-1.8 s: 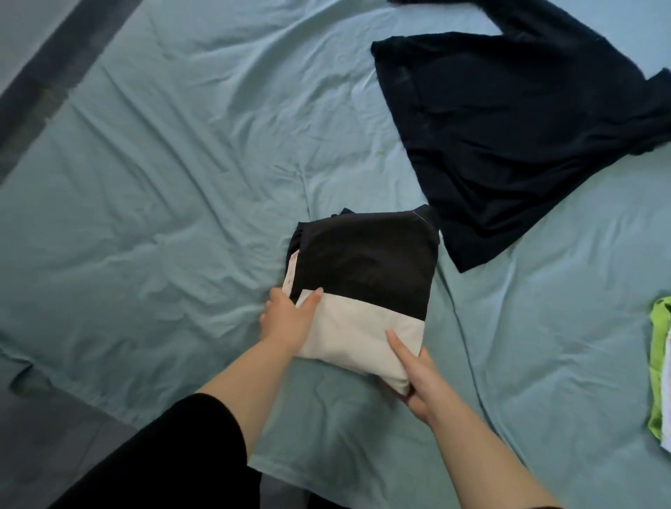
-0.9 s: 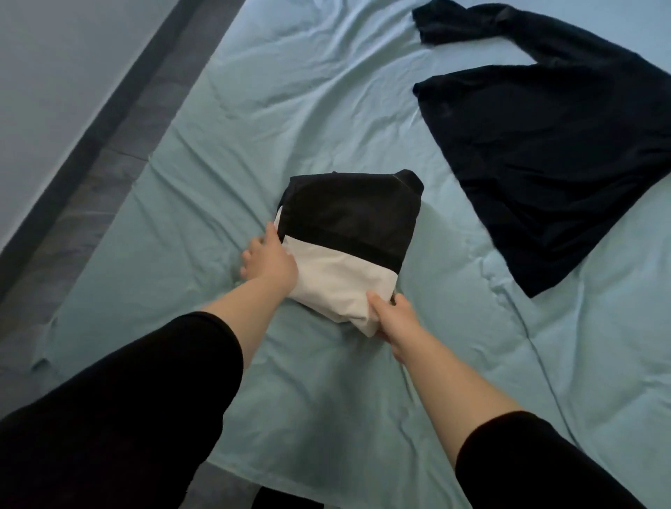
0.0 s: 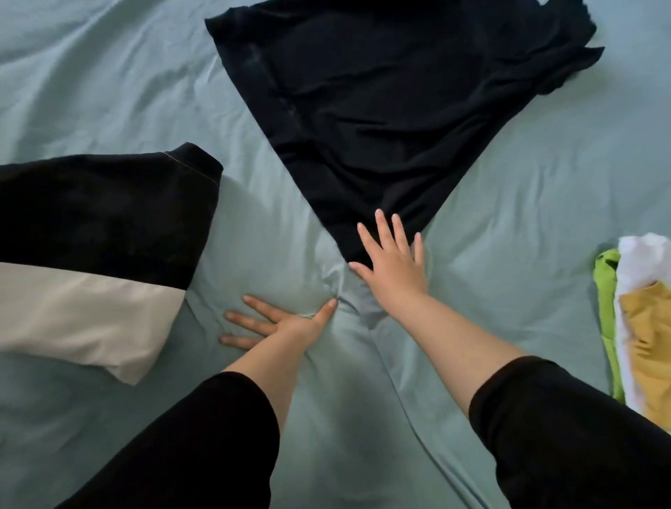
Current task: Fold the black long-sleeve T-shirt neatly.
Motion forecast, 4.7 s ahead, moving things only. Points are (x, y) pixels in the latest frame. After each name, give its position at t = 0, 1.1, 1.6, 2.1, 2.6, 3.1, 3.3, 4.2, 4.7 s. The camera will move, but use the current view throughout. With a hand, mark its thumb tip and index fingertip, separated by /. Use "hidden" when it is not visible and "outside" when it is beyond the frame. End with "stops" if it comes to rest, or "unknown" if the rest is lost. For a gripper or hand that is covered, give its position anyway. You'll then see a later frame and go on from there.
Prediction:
black long-sleeve T-shirt with print: (383, 100) (415, 277) (481, 372) outside hidden hidden hidden hidden hidden
left hand: (331, 277)/(236, 301) (341, 418)/(338, 363) outside unknown
right hand: (354, 256)/(364, 219) (391, 505)/outside outside outside unknown

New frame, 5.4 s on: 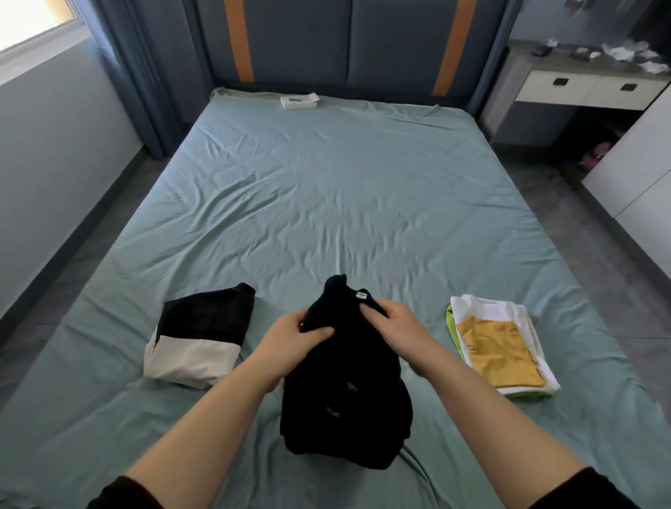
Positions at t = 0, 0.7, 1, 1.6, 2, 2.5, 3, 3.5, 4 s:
black long-sleeve T-shirt with print: (344, 383) (328, 360) (349, 380) (342, 371) (344, 380) (341, 336) (341, 336) (341, 336) (335, 340)
left hand: (336, 324)/(333, 320) (250, 293)/(261, 297) (261, 306)/(267, 323) (282, 304)/(279, 313) (284, 308)/(286, 311) (325, 294)/(309, 271) (335, 325)/(315, 295) (288, 372)/(271, 350) (239, 363)/(251, 351)
right hand: (359, 305)/(357, 322) (411, 341)/(411, 335) (420, 345)/(414, 349) (409, 302)/(413, 313) (389, 308)/(386, 317) (344, 293)/(354, 276) (328, 314)/(345, 296) (313, 366)/(313, 347) (253, 361)/(259, 341)

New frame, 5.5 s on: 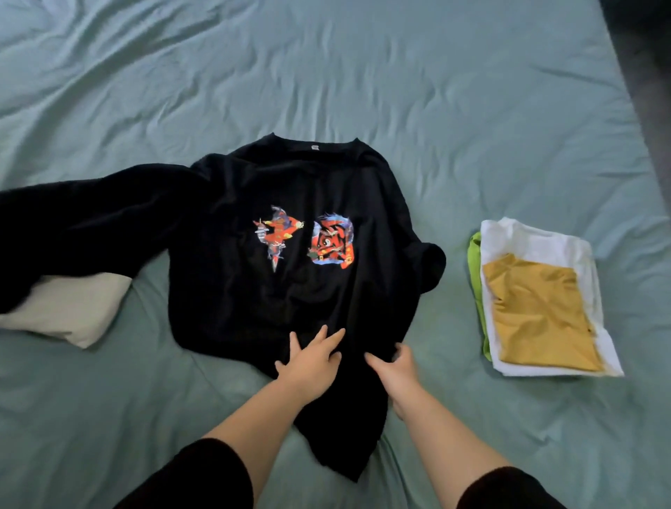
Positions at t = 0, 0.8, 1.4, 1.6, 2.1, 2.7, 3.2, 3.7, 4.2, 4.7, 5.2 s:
black long-sleeve T-shirt with print: (304, 273) (296, 271) (301, 270) (310, 267) (319, 270) (308, 277) (302, 278) (289, 299) (293, 325) (302, 320) (298, 328)
left hand: (336, 352)/(343, 326) (327, 321)/(341, 292) (421, 294)/(413, 288) (436, 274)/(440, 275) (486, 303)/(484, 276) (322, 341)/(298, 317) (236, 331)/(227, 341) (197, 404)/(198, 395) (146, 430)/(138, 441) (188, 460)/(168, 465) (109, 502)/(105, 503)
right hand: (363, 355)/(383, 347) (404, 284)/(415, 282) (452, 279)/(447, 263) (415, 346)/(421, 300) (484, 289)/(489, 270) (393, 356)/(408, 383) (336, 406)/(340, 407) (386, 432)/(398, 433) (405, 478)/(419, 468) (397, 487)/(402, 479) (409, 502)/(411, 491)

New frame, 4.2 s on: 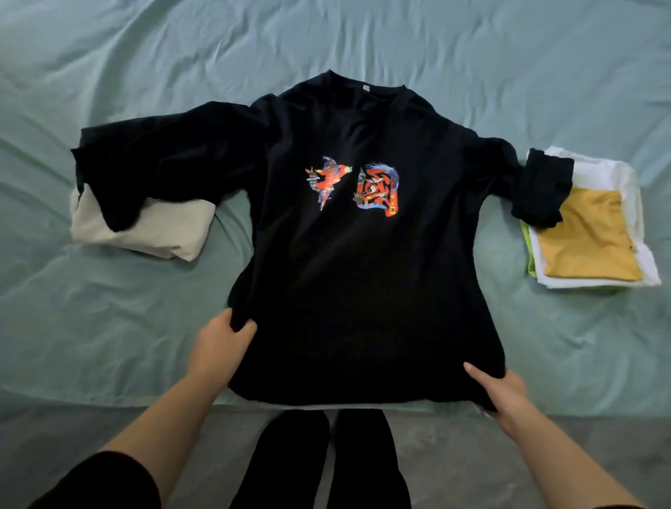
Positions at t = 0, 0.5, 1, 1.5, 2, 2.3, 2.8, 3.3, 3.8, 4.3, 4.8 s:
black long-sleeve T-shirt with print: (362, 241) (364, 242) (360, 249) (363, 245) (358, 248) (359, 251) (347, 248) (353, 252) stops
left hand: (252, 320)/(248, 328) (277, 353)/(260, 358) (222, 380)/(216, 384) (222, 376)/(222, 376) (215, 381)/(211, 381) (246, 402)/(235, 402) (383, 396)/(364, 396) (398, 409)/(378, 408) (407, 395)/(412, 425) (426, 388)/(392, 317) (437, 260)/(410, 227)
right hand: (462, 365)/(472, 360) (452, 376)/(455, 372) (464, 386)/(462, 383) (348, 378)/(344, 379) (327, 399)/(329, 395) (385, 398)/(377, 394) (477, 387)/(470, 385) (504, 406)/(498, 404) (496, 375)/(501, 379) (457, 368)/(472, 334) (446, 267)/(449, 238)

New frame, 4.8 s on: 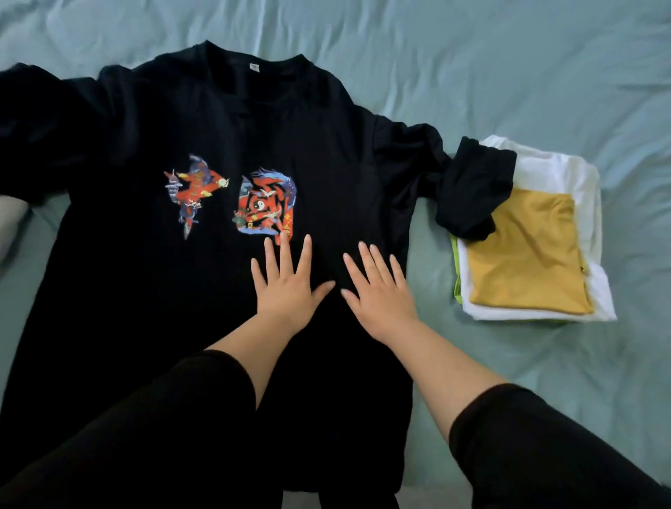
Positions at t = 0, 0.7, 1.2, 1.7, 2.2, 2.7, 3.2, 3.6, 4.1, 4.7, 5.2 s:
black long-sleeve T-shirt with print: (225, 268) (260, 259) (325, 241) (470, 203) (490, 209) (405, 216) (260, 233) (252, 257) (248, 254) (242, 255) (262, 231)
left hand: (333, 279)/(300, 234) (433, 281)/(422, 235) (618, 186)/(582, 146) outside outside outside (380, 120)/(373, 115) (265, 178)/(265, 182) (102, 142)/(107, 138) (154, 148)/(128, 100) (407, 120)/(377, 111)
right hand: (345, 288)/(352, 250) (472, 178)/(491, 183) outside outside outside outside (450, 199)/(440, 201) (408, 205)/(398, 211) (352, 202)/(351, 203) (351, 204)/(349, 203) (377, 218)/(368, 224)

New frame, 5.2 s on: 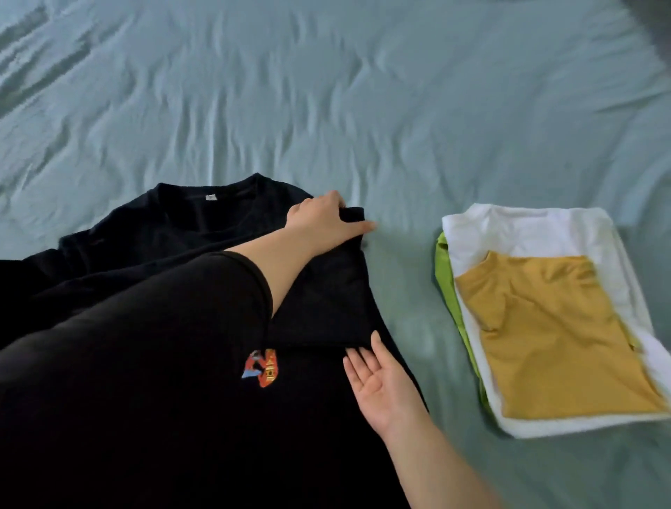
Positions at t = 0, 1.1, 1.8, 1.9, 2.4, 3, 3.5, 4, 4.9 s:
black long-sleeve T-shirt with print: (241, 378) (239, 388) (243, 413) (243, 413) (243, 413) (243, 413) (243, 413) (147, 425) (25, 490)
left hand: (374, 220)/(342, 211) (333, 213)/(327, 193) (197, 330)/(178, 292) (175, 338)/(150, 300) outside/(120, 456) outside outside outside outside
right hand: (367, 334)/(360, 337) (378, 360)/(365, 388) (343, 272)/(356, 241) (338, 274)/(357, 243) outside/(301, 447) outside (52, 490)/(88, 478) outside outside

